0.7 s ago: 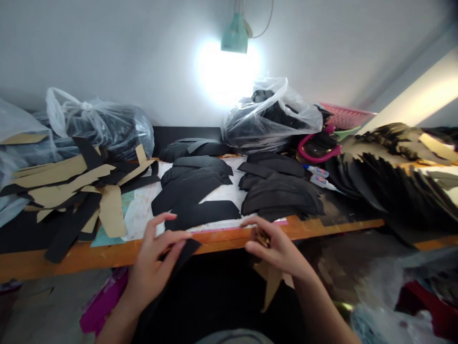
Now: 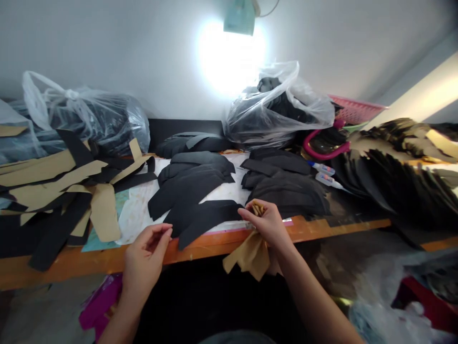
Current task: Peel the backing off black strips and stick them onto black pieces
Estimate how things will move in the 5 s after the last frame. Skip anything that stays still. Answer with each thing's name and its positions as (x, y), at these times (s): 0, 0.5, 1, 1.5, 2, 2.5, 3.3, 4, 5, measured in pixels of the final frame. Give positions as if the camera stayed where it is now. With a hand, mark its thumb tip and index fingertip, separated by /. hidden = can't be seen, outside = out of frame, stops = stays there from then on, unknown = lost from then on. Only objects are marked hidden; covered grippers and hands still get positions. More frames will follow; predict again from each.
black adhesive strip: (208, 216) (208, 208) (206, 200) (206, 203) (198, 209) (189, 224) stops
bunch of tan backing paper: (250, 251) (249, 250) (243, 248) (243, 248) (253, 254) (294, 250) (237, 308) (239, 322) (277, 275)
black adhesive strip: (104, 211) (104, 211) (104, 211) (104, 211) (104, 211) (108, 208) (177, 244) (190, 246) (141, 232)
curved black piece: hidden hidden hidden hidden hidden (252, 197) (212, 214) stops
left hand: (170, 230)/(167, 226) (174, 232)/(173, 235) (174, 218)/(168, 228) (176, 219)/(159, 215) (173, 241)/(167, 216) (112, 230)/(107, 224) (190, 257)/(201, 249) (197, 272)/(209, 269) (111, 264)/(104, 271)
right hand: (238, 208)/(247, 215) (239, 209)/(246, 215) (235, 209)/(245, 217) (234, 213)/(240, 217) (234, 213)/(237, 208) (284, 202)/(282, 199) (210, 262)/(209, 266) (214, 269)/(216, 272) (269, 226)/(268, 227)

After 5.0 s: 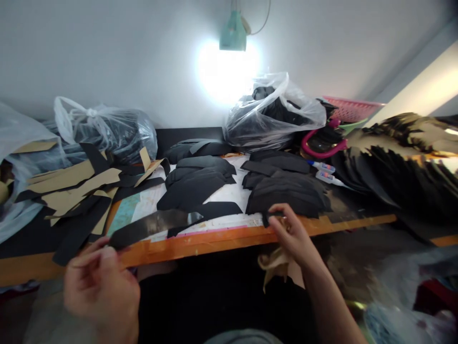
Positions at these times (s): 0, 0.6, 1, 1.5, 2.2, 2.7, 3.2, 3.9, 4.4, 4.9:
bunch of tan backing paper: (275, 265) (252, 272) (258, 244) (256, 244) (259, 249) (266, 241) (268, 242) (280, 244) (286, 248) (292, 245)
black adhesive strip: (152, 226) (209, 242) (200, 211) (201, 212) (201, 213) (198, 213) (202, 211) (209, 226) (215, 217) (216, 216)
curved black piece: (217, 209) (217, 209) hidden hidden hidden hidden hidden (203, 215) (211, 219) (219, 224)
left hand: (128, 251)/(123, 257) (206, 276)/(195, 222) (179, 220)/(175, 212) (181, 220)/(179, 214) (184, 218)/(168, 209) (172, 232)/(165, 222) (177, 229)/(178, 232) (182, 255)/(178, 263) (191, 259)/(195, 256) (197, 247)/(196, 234)
right hand: (266, 219)/(267, 221) (235, 249)/(246, 260) (228, 206)/(240, 211) (228, 207)/(235, 210) (228, 208)/(235, 209) (226, 206)/(235, 205) (230, 207)/(234, 212) (234, 208)/(237, 211) (236, 216)/(240, 213) (240, 215)/(244, 217)

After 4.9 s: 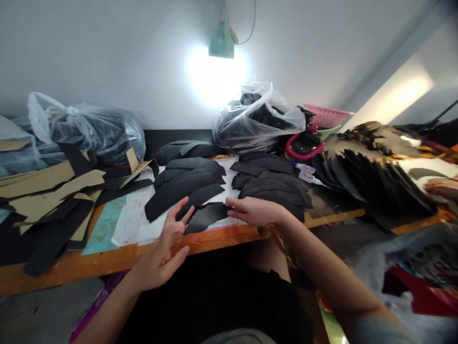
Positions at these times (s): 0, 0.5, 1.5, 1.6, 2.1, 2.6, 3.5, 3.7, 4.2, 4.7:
bunch of tan backing paper: (278, 239) (275, 263) (274, 255) (267, 256) (259, 257) (258, 253) (259, 256) (259, 257) (258, 257) (259, 260)
black adhesive strip: (206, 215) (204, 217) (211, 214) (205, 223) (209, 235) (209, 243) (207, 249) (208, 248) (210, 243) (191, 245)
curved black piece: (209, 223) (217, 227) (215, 231) (215, 231) hidden hidden hidden hidden hidden hidden
left hand: (187, 246)/(186, 233) (201, 227)/(196, 214) (186, 224)/(179, 217) (177, 221)/(170, 225) (179, 225)/(171, 231) (181, 226)/(173, 234) (181, 227)/(172, 235) (179, 228)/(167, 233) (210, 257)/(200, 228) (228, 246)/(230, 224)
right hand: (230, 214)/(233, 215) (231, 229)/(236, 228) (249, 213)/(259, 224) (245, 214)/(256, 225) (239, 224)/(250, 234) (238, 222)/(248, 233) (236, 226)/(245, 233) stops

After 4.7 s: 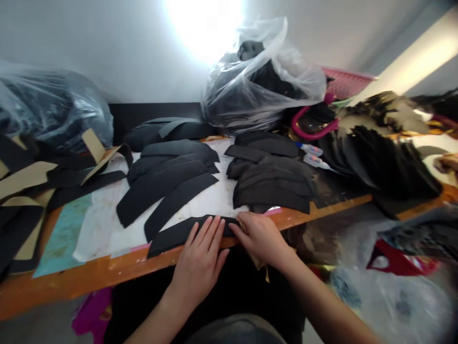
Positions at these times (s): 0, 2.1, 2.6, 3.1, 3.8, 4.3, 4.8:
bunch of tan backing paper: (260, 264) (262, 281) (306, 251) (339, 241) (318, 243) (257, 290) (257, 216)
black adhesive strip: (188, 232) hidden (190, 192) (190, 192) (190, 192) (190, 192) (176, 201)
black strip with tan backing: hidden hidden hidden hidden (47, 223) (81, 196) (128, 212)
right hand: (233, 223)/(241, 230) (239, 239)/(241, 221) (289, 206)/(281, 193) (276, 208)/(275, 186) (294, 221)/(288, 209) (227, 250)/(219, 245) (202, 203)/(195, 187)

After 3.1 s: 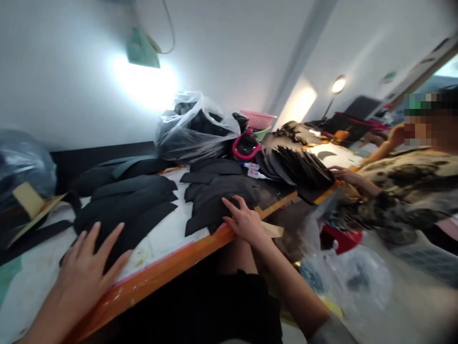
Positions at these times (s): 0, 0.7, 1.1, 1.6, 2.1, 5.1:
bunch of tan backing paper: (272, 230) (252, 235) (209, 292) (211, 229) (228, 259) hidden
black adhesive strip: (156, 227) (156, 227) (156, 227) (137, 239) (118, 223) hidden
black strip with tan backing: hidden outside (2, 261) (72, 262) (132, 282) hidden
right hand: (228, 218)/(224, 200) (234, 223)/(231, 216) (181, 265)/(176, 264) (160, 230)/(153, 217) (181, 259)/(172, 245) unknown

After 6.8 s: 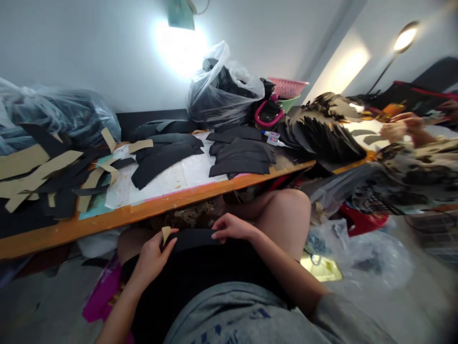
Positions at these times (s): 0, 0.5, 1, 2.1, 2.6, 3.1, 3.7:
black strip with tan backing: (190, 237) (200, 242) (191, 224) (203, 207) (206, 207) (206, 211) (202, 210)
stack of curved black pieces: (165, 160) (165, 160) (165, 160) (176, 150) (176, 168) (168, 169) (168, 169)
left hand: (174, 237)/(176, 230) (199, 242)/(209, 230) (193, 221)/(199, 212) (180, 161)/(173, 144) (180, 187)/(182, 166) (197, 210)/(210, 199) (203, 216)/(200, 205)
right hand: (210, 237)/(215, 236) (208, 238)/(210, 240) (203, 215)/(207, 221) (214, 201)/(216, 206) (216, 203)/(216, 209) (209, 205)/(211, 209) (207, 203)/(208, 212)

